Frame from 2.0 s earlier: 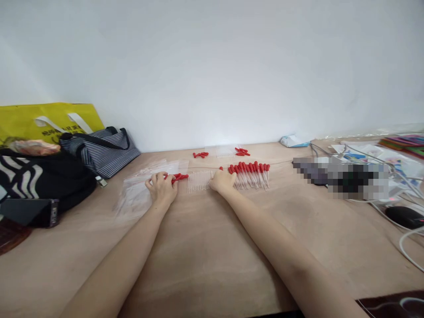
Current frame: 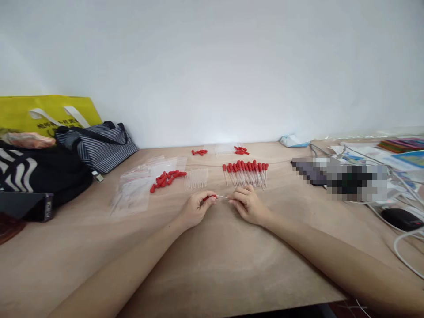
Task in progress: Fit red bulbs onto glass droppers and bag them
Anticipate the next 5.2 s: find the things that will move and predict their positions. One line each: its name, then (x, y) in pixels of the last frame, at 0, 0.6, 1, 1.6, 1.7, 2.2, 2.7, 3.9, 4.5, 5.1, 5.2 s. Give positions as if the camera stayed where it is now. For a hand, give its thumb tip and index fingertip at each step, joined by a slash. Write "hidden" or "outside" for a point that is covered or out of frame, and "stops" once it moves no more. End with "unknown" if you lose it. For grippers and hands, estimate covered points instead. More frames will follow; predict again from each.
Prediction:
red rubber bulb: (210, 198) (212, 206) (211, 208) (223, 176) (229, 168) (226, 165) hidden hidden hidden hidden hidden
glass dropper tube: (224, 197) (225, 204) (224, 206) (232, 185) (235, 178) hidden hidden hidden hidden hidden hidden
red rubber bulb: hidden hidden hidden hidden hidden hidden (174, 173) (202, 206) (204, 203) (209, 203) (209, 202)
glass dropper tube: hidden hidden hidden hidden hidden hidden (205, 180) (229, 202) (227, 203) (220, 202) (220, 202)
left hand: (215, 198)/(217, 200) (217, 205)/(218, 208) (218, 208)/(218, 212) (207, 204)/(208, 191) (205, 206)/(207, 196) (205, 207)/(210, 201) (182, 175)/(184, 171) (199, 208)/(203, 205) (208, 204)/(210, 203) (212, 205)/(216, 202) (212, 204)/(215, 204)
right hand: (231, 201)/(228, 202) (231, 204)/(229, 206) (229, 205)/(227, 208) (235, 189)/(234, 191) (236, 181)/(235, 181) (228, 175)/(229, 173) (207, 177)/(211, 181) (239, 204)/(242, 204) (229, 202)/(234, 203) (225, 203)/(228, 203) (224, 204)/(228, 206)

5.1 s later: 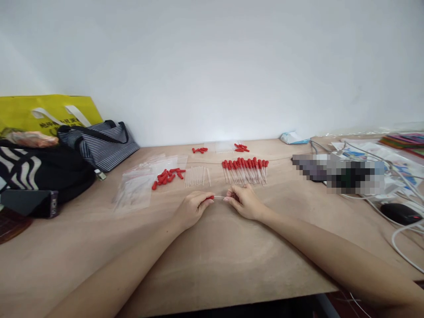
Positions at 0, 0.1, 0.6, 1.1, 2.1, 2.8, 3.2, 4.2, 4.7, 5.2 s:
red rubber bulb: (210, 199) (210, 199) (209, 205) (209, 205) (222, 163) stops
glass dropper tube: (221, 198) (221, 199) (221, 205) (220, 205) (223, 171) hidden hidden (222, 175) stops
red rubber bulb: hidden hidden hidden hidden hidden hidden hidden (197, 189) (206, 198) (207, 195)
glass dropper tube: (209, 178) (209, 178) (209, 178) (209, 178) (209, 178) (209, 178) (207, 175) (230, 189) (225, 198) (226, 195)
left hand: (212, 201)/(216, 198) (212, 201)/(216, 200) (215, 206)/(215, 208) (215, 207)/(216, 209) (206, 200)/(207, 192) (206, 201)/(208, 192) (205, 200)/(207, 192) (193, 190)/(193, 190) (209, 202)/(210, 199) (209, 197)/(211, 195)
right hand: (225, 199)/(229, 200) (225, 200)/(228, 202) (225, 205)/(230, 209) (222, 205)/(225, 208) (223, 171)/(221, 169) (213, 174)/(217, 175) (209, 174)/(214, 177) (239, 193)/(234, 192) (234, 200)/(230, 200) (233, 198)/(232, 199)

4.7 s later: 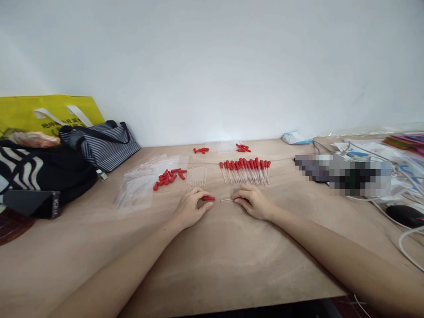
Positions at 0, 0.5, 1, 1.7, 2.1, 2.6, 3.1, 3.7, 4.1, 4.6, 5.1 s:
red rubber bulb: (208, 199) (209, 196) (213, 197) (212, 202) (211, 205) (211, 206) (212, 207) (210, 202) (232, 165) (227, 164) hidden
glass dropper tube: (228, 200) (228, 196) (226, 197) (226, 201) (226, 203) (224, 204) (224, 205) (225, 202) (236, 174) hidden hidden
left hand: (211, 203)/(211, 200) (211, 198)/(213, 196) (213, 199)/(217, 198) (217, 203)/(218, 204) (217, 206)/(219, 208) (218, 206)/(218, 209) (219, 208)/(218, 209) (216, 207)/(214, 199) (210, 202)/(211, 193) (210, 203)/(211, 198) (204, 194)/(204, 190)
right hand: (236, 201)/(232, 201) (235, 199)/(235, 200) (234, 198)/(234, 200) (233, 202)/(233, 203) (232, 202)/(232, 205) (230, 203)/(229, 207) (226, 203)/(226, 207) (231, 202)/(232, 203) (235, 174)/(234, 172) (226, 172)/(227, 171) (209, 177)/(210, 178)

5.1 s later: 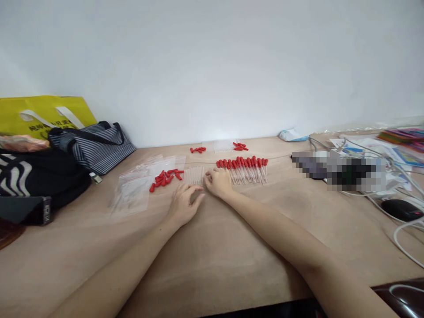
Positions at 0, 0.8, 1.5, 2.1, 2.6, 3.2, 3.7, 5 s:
red rubber bulb: hidden hidden hidden (199, 171) (205, 177) (207, 200) (212, 193) (212, 204)
glass dropper tube: hidden (211, 173) (223, 177) (225, 184) (225, 187) (227, 199) (226, 193) (223, 201)
pile of red rubber bulbs: (165, 179) (178, 174) (192, 180) (191, 183) stops
bunch of glass dropper tubes: (193, 177) (196, 176) (208, 178) stops
left hand: (201, 194)/(202, 191) (185, 172)/(182, 170) (185, 175)/(184, 171) (198, 171)/(195, 170) (204, 179)/(203, 178) (209, 200)/(210, 200) (212, 196)/(217, 190) (217, 206)/(218, 207)
right hand: (207, 177)/(208, 178) (213, 182)/(213, 180) (226, 184)/(228, 184) (231, 188)/(233, 188) (230, 189)/(234, 191) (231, 198)/(235, 199) (233, 193)/(234, 196) (228, 199)/(228, 201)

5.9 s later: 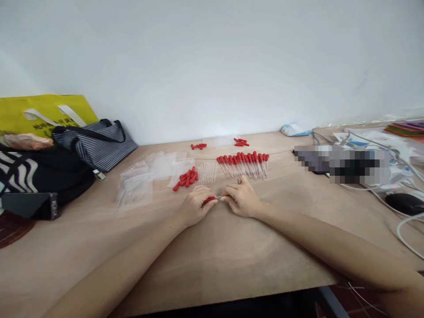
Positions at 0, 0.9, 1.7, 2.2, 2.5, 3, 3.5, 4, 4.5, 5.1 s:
red rubber bulb: (209, 201) (219, 175) (224, 160) hidden hidden hidden hidden hidden hidden hidden
glass dropper tube: (221, 198) (228, 181) hidden hidden hidden hidden hidden hidden hidden hidden
red rubber bulb: (176, 187) (176, 187) (176, 187) (175, 186) (174, 184) (209, 198) (210, 197) (212, 192) (213, 196) (214, 202)
glass dropper tube: hidden hidden hidden hidden (215, 169) (230, 195) (225, 195) (224, 189) (222, 195) (223, 201)
left hand: (217, 201)/(217, 201) (207, 195)/(202, 181) (203, 195)/(201, 191) (178, 188)/(176, 182) (171, 186)/(172, 181) (207, 201)/(209, 199) (213, 196)/(215, 198) (212, 195)/(218, 190) (214, 198)/(217, 198) (218, 204)/(219, 205)
right hand: (222, 197)/(225, 199) (231, 185)/(229, 185) (225, 165)/(227, 165) (218, 172)/(220, 174) (219, 173)/(221, 173) (238, 194)/(241, 194) (231, 193)/(233, 193) (230, 189)/(232, 191) (228, 195)/(230, 197) (228, 199)/(230, 201)

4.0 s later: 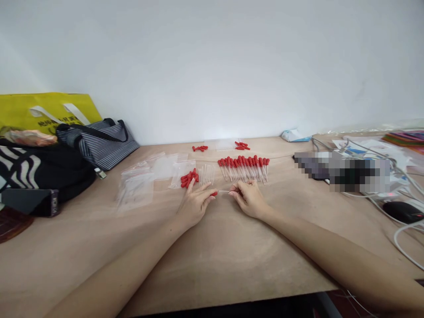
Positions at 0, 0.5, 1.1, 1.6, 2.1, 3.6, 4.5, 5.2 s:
red rubber bulb: (213, 194) (214, 198) (215, 204) (213, 205) (208, 196) hidden hidden hidden
glass dropper tube: (225, 192) (223, 197) (224, 203) (222, 203) (222, 197) hidden hidden hidden
red rubber bulb: hidden hidden hidden hidden hidden (184, 185) (208, 195) (209, 199)
glass dropper tube: hidden hidden hidden hidden hidden (211, 177) (229, 189) (227, 194)
left hand: (212, 197)/(218, 193) (214, 200)/(217, 200) (219, 206)/(219, 207) (218, 205)/(219, 206) (211, 199)/(212, 192) (190, 188)/(186, 186) (205, 197)/(205, 197) (213, 201)/(213, 194)
right hand: (231, 192)/(232, 194) (229, 198)/(231, 200) (229, 202)/(230, 204) (224, 203)/(224, 205) (230, 198)/(230, 199) (213, 177)/(216, 179) (237, 191)/(241, 192) (232, 197)/(236, 191)

